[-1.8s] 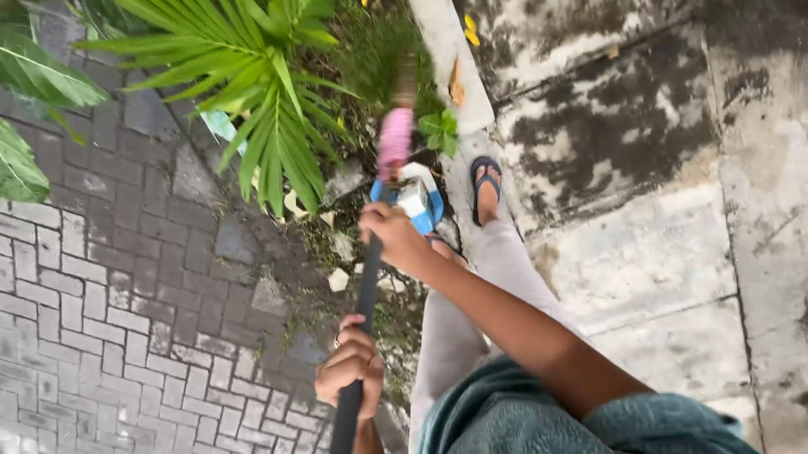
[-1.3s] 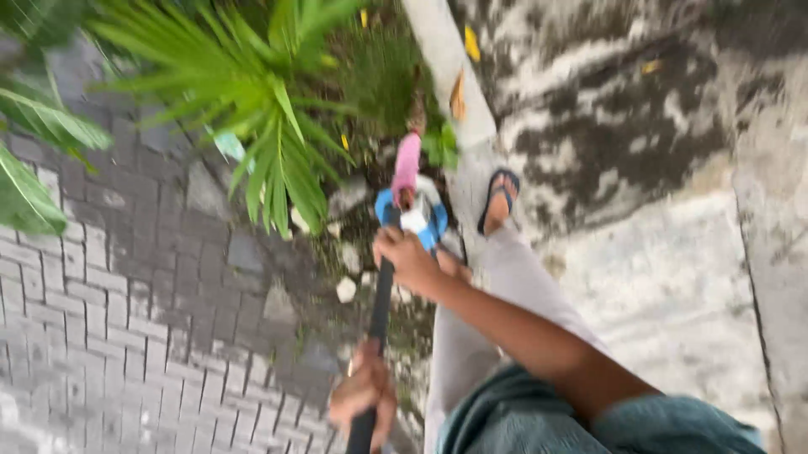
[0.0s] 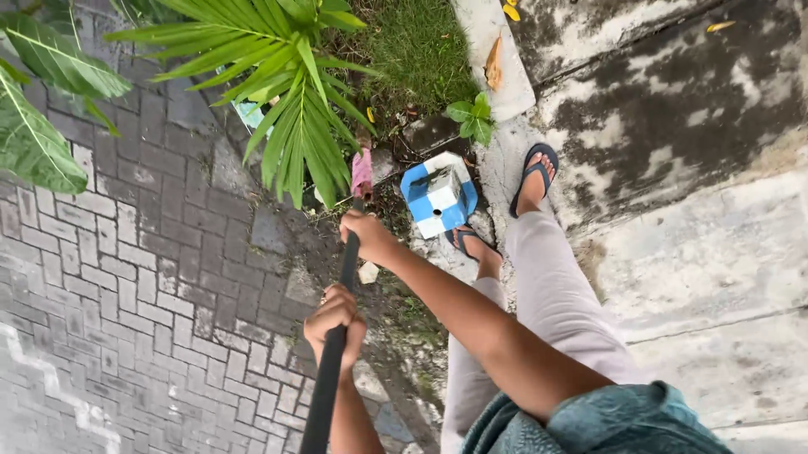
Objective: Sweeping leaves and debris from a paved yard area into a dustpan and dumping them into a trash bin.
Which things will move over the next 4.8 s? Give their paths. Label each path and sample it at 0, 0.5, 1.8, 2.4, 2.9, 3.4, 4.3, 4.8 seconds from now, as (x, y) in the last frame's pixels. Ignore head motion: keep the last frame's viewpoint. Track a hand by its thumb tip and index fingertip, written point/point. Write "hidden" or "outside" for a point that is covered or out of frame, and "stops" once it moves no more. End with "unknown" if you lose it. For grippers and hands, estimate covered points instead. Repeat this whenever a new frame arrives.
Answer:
broom with dark handle and pink binding: (356, 214) (343, 223) (519, 58) outside outside outside outside outside
left hand: (355, 318)/(342, 333) (337, 314)/(323, 327) (532, 251)/(511, 261) outside outside outside outside outside
right hand: (341, 241)/(345, 238) (330, 235)/(333, 233) (466, 112)/(477, 106) outside (687, 59)/(680, 37) outside outside outside

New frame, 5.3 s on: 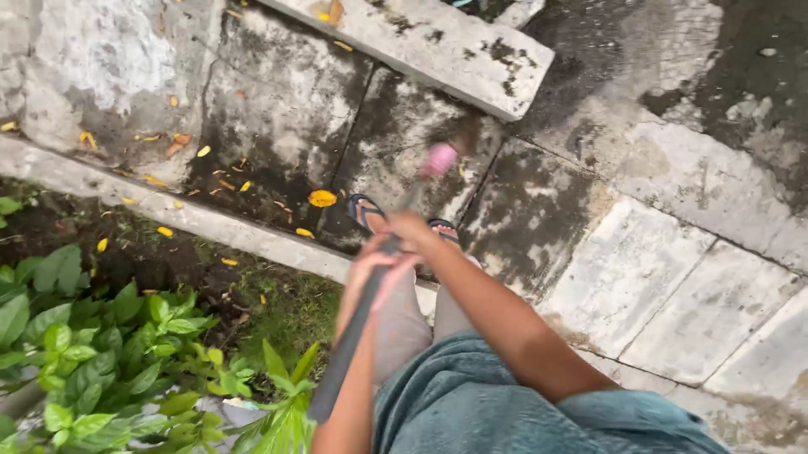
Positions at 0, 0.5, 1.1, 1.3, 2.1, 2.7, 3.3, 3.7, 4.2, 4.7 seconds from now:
broom with dark handle and pink binding: (405, 212) (380, 229) (249, 149) (293, 87) outside outside outside outside outside outside
left hand: (399, 261)/(399, 237) (344, 321)/(353, 267) (293, 244)/(268, 193) (323, 185)/(304, 148) outside outside outside outside (246, 21)/(176, 13) (193, 88)/(138, 92)
right hand: (386, 226)/(387, 227) (363, 249)/(362, 255) (255, 178)/(267, 181) (288, 117)/(293, 101) outside outside outside outside (258, 11)/(261, 10) (169, 45)/(180, 46)

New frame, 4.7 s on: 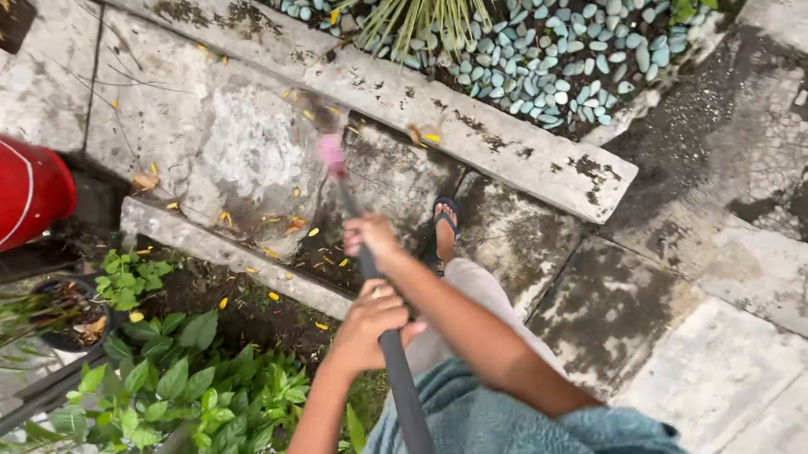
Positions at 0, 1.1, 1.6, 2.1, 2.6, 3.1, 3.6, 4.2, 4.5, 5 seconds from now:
broom with dark handle and pink binding: (351, 208) (412, 264) (278, 202) (374, 268) (554, 334) (525, 266) (403, 195) (405, 225) (482, 291) (425, 244)
left hand: (421, 328)/(390, 334) (394, 305)/(392, 320) (291, 254)/(301, 266) (416, 304)/(392, 297) (540, 320)/(539, 310) (522, 243)/(517, 246) (421, 168)/(414, 184) (432, 206)/(421, 219) (485, 261)/(483, 275) (433, 209)/(439, 236)
right hand: (350, 222)/(356, 220) (399, 269)/(405, 270) (286, 224)/(293, 227) (395, 264)/(403, 267) (558, 322)/(561, 322) (543, 236)/(539, 239) (449, 167)/(438, 176) (457, 201)/(438, 206) (498, 266)/(500, 265) (444, 231)/(448, 230)

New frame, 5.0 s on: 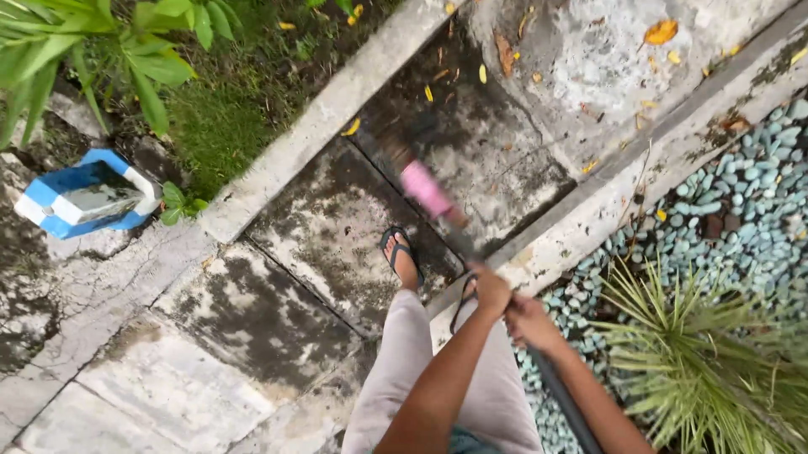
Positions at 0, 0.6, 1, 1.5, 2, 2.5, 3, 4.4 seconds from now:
broom with dark handle and pink binding: (470, 256) (421, 281) (537, 201) (539, 124) (313, 126) (313, 58) outside outside
left hand: (498, 274)/(460, 261) (456, 288)/(450, 287) (573, 221)/(543, 213) (582, 199)/(581, 159) (421, 199)/(396, 217) (311, 195)/(260, 216) (315, 148)/(284, 129) (566, 42)/(511, 65)
right hand: (501, 310)/(497, 311) (461, 318)/(457, 317) (584, 252)/(577, 239) (584, 203)/(571, 177) (313, 154)/(304, 126) (299, 112)/(306, 103) outside (369, 80)/(376, 71)

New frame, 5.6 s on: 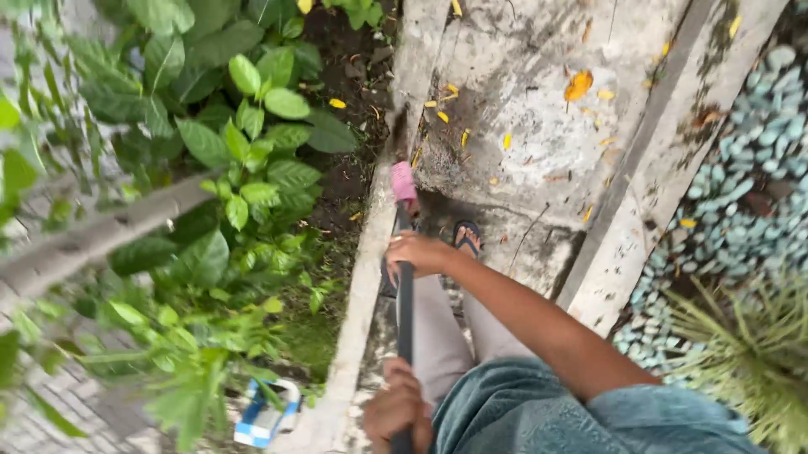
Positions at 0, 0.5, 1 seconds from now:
broom with dark handle and pink binding: (404, 246) (320, 181) (317, 194)
left hand: (440, 412)/(428, 431) (367, 322)/(352, 332) (327, 378)/(318, 391)
right hand: (394, 271)/(398, 269) (312, 207)/(321, 203) (312, 226)/(312, 220)

